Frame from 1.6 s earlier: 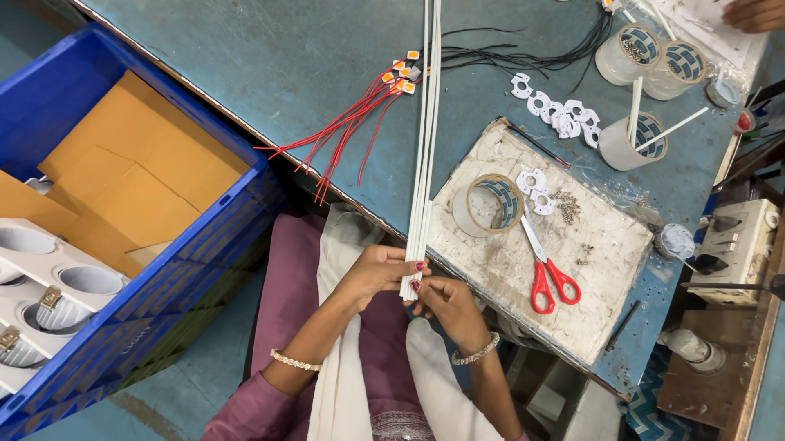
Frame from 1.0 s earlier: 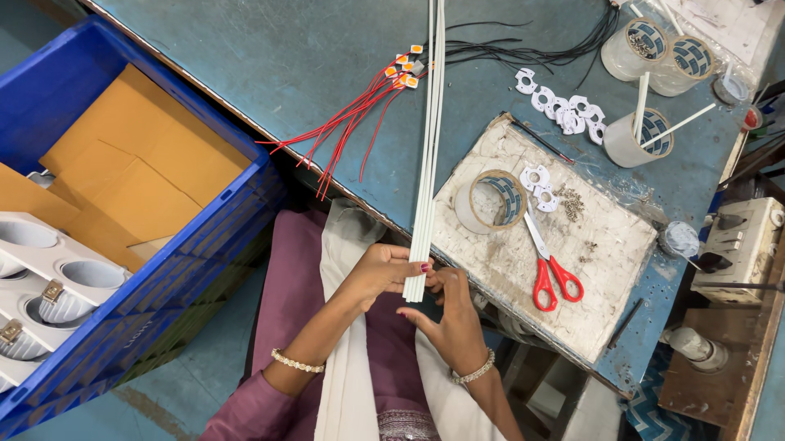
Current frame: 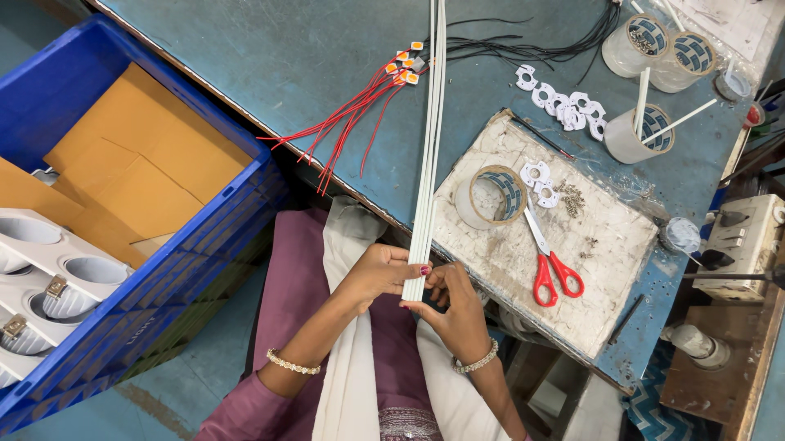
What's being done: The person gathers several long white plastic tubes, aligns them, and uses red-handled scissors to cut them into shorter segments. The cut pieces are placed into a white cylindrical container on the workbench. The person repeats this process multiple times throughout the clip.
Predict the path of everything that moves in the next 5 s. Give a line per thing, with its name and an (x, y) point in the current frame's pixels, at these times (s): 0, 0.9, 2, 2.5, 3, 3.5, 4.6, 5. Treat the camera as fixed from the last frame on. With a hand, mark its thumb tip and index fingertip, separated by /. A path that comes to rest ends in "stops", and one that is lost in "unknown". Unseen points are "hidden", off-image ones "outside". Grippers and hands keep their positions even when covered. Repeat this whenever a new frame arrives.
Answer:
bundle of long white tubes: (432, 141) (429, 140) (429, 140) (428, 132) (428, 130) (428, 118) (424, 133) (425, 146)
left hand: (424, 267)/(427, 268) (422, 268)/(425, 268) (421, 268)/(426, 269) (417, 265)/(421, 266) (419, 266)/(423, 266) (417, 264)/(422, 264) (423, 221)/(428, 225) (419, 238)/(423, 243)
right hand: (402, 307)/(431, 282) (409, 314)/(429, 279) (411, 312)/(434, 281) (420, 291)/(399, 296) (413, 286)/(390, 294) (410, 287)/(392, 296) (406, 294)/(389, 309) (504, 291)/(493, 286)

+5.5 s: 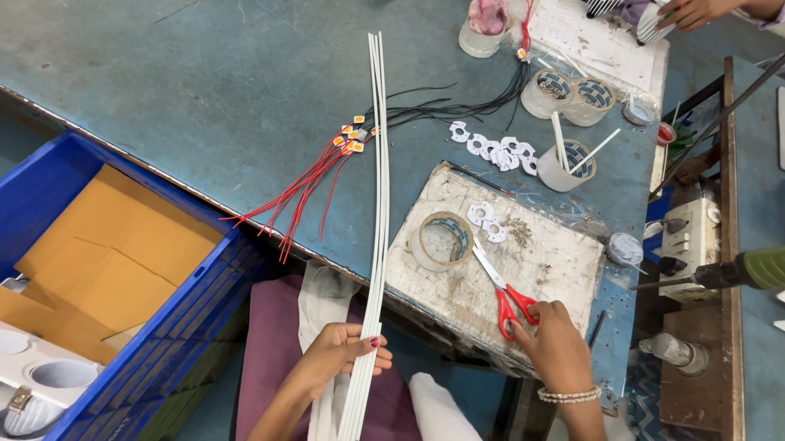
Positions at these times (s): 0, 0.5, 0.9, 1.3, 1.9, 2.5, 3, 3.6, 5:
bundle of long white tubes: (380, 233) (368, 238) (355, 237) (348, 235) (353, 237) (341, 243) (339, 242) (341, 243) (340, 251)
red-handled scissors: (505, 290) (514, 325) (420, 357) (391, 342) (390, 346) (389, 352) (394, 353) (396, 357) (399, 372)
left hand: (376, 338)/(383, 342) (368, 348)/(375, 354) (359, 355)/(367, 357) (352, 355)/(362, 359) (353, 355)/(365, 360) (339, 361)/(348, 366) (336, 361)/(345, 365) (343, 362)/(351, 368) (336, 375)/(347, 381)
right hand: (514, 326)/(533, 314) (509, 365)/(487, 349) (447, 388)/(429, 385) (425, 367)/(412, 363) (427, 372)/(419, 372) (423, 370)/(426, 374) (424, 376)/(432, 379) (428, 379)/(433, 384) (425, 391)/(439, 401)

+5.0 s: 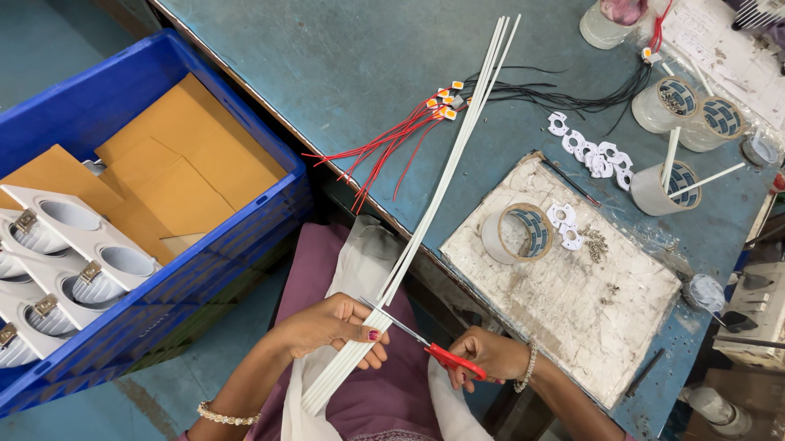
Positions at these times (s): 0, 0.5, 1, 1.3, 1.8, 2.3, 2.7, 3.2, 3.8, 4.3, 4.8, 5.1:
bundle of long white tubes: (428, 218) (472, 147) (472, 147) (472, 147) (472, 147) (472, 147) (472, 147) (472, 147) (457, 172) (457, 166) stops
red-handled scissors: (430, 348) (452, 373) (524, 299) stops
bunch of short white tubes: hidden (327, 314) (403, 263) (465, 282) (544, 225) (714, 158) (682, 159) stops
single short white tube: (706, 180) (706, 180) (706, 180) (706, 180) (706, 180) (705, 178) (705, 177) (704, 176) (603, 206) (422, 273) (430, 268) (431, 270)
left hand: (378, 334)/(383, 342) (337, 272)/(350, 276) (389, 223)/(401, 216) (453, 238)/(465, 232) (455, 235)/(456, 204) (352, 242)/(351, 225) (346, 244)/(349, 234) (378, 252)/(378, 238) (403, 260)/(409, 265) (414, 269)/(417, 277) (421, 274)/(426, 278) (424, 274)/(429, 277)
right hand: (451, 372)/(462, 386) (481, 403)/(468, 399) (538, 333)/(562, 309) (501, 312)/(498, 290) (523, 242)/(517, 235) (687, 149)/(696, 156) (662, 162)/(662, 183) (661, 173)/(672, 178) (600, 228)/(590, 240) (424, 291)/(419, 288) (427, 289)/(422, 289) (416, 305)/(429, 292)

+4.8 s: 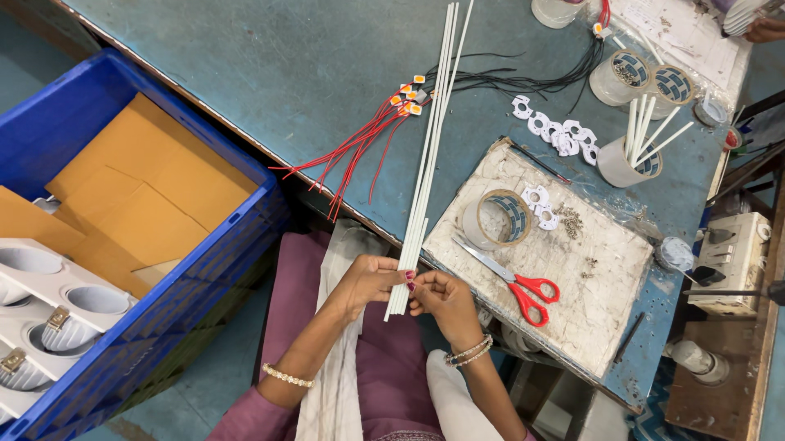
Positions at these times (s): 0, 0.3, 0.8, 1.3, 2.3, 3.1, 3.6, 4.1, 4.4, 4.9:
bundle of long white tubes: (428, 162) (429, 160) (454, 159) (455, 166) (437, 158) (433, 160) (432, 167) (431, 180) stops
single short white tube: (415, 265) (417, 266) (405, 269) (395, 272) (416, 270) (416, 269) (418, 278) hidden hidden hidden
left hand: (407, 272)/(412, 274) (410, 271)/(415, 273) (397, 278)/(405, 281) (371, 279)/(380, 280) (408, 276)/(413, 277) (411, 280)/(415, 279) (416, 267)/(422, 269) (421, 256)/(426, 258) (418, 258)/(424, 260) (410, 263)/(413, 267)
right hand: (414, 285)/(410, 286) (406, 303)/(417, 288) (379, 328)/(403, 279) (367, 326)/(391, 284) (389, 325)/(417, 283) (403, 301)/(384, 311) (405, 309)/(389, 322) (399, 324)/(382, 337) (398, 327)/(382, 341) (510, 309)/(511, 300)

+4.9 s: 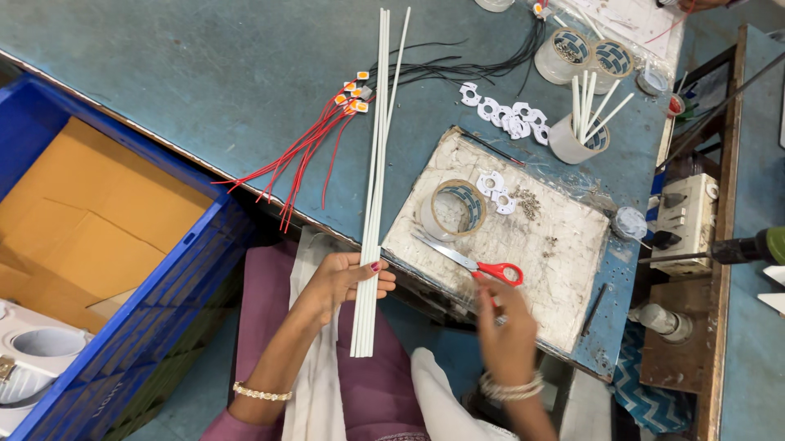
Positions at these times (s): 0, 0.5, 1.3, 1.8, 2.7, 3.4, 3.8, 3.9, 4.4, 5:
bundle of long white tubes: (375, 184) (379, 186) (359, 202) (343, 220) (318, 229) (325, 223) (327, 222) (326, 221) (326, 228) (370, 176)
red-handled scissors: (476, 267) (481, 284) (428, 336) (367, 309) (357, 309) (365, 315) (364, 315) (363, 315) (367, 319) (386, 341)
left hand: (379, 263)/(384, 266) (379, 269)/(386, 270) (357, 284)/(364, 288) (330, 306)/(337, 308) (313, 310)/(322, 312) (315, 308)/(321, 314) (310, 308)/(318, 313) (310, 308)/(318, 313) (307, 308)/(316, 314) (260, 292)/(275, 295)
right hand: (483, 297)/(483, 288) (504, 316)/(514, 296) (468, 362)/(428, 379) (396, 335)/(380, 334) (393, 328)/(391, 338) (392, 337)/(401, 342) (394, 340)/(399, 345) (395, 340)/(400, 346) (397, 342)/(403, 351) (417, 367)/(416, 371)

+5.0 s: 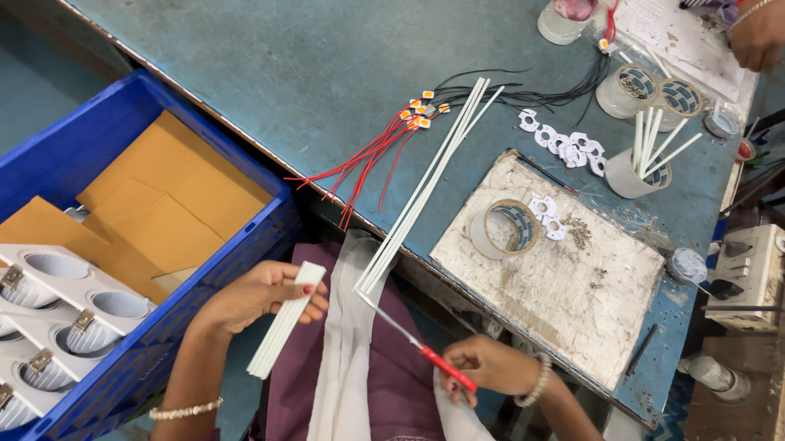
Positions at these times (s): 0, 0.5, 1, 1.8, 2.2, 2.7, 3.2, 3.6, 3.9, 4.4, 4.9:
red-handled scissors: (424, 350) (481, 256) stops
bunch of short white tubes: (286, 320) (355, 279) (403, 292) (499, 260) (688, 133) (649, 144) (655, 142) stops
single short white tube: hidden hidden hidden hidden hidden hidden (604, 246) (405, 286) (405, 277) (397, 268) (411, 273)
left hand: (310, 285)/(321, 291) (368, 240)/(377, 238) (412, 256)/(421, 251) (459, 261)/(459, 222) (342, 233)/(356, 230) (306, 240)/(319, 238) (363, 256)/(369, 254) (379, 255)/(387, 263) (385, 270)/(391, 279) (388, 269)/(398, 272) (405, 273)/(413, 279)
right hand: (450, 381)/(448, 386) (496, 285)/(518, 265) (457, 321)/(445, 306) (505, 269)/(496, 267) (680, 128)/(677, 131) (658, 138)/(643, 148) (618, 217)/(598, 228) (405, 283)/(394, 286) (404, 276)/(397, 284) (404, 279)/(396, 273) (421, 297)/(418, 281)

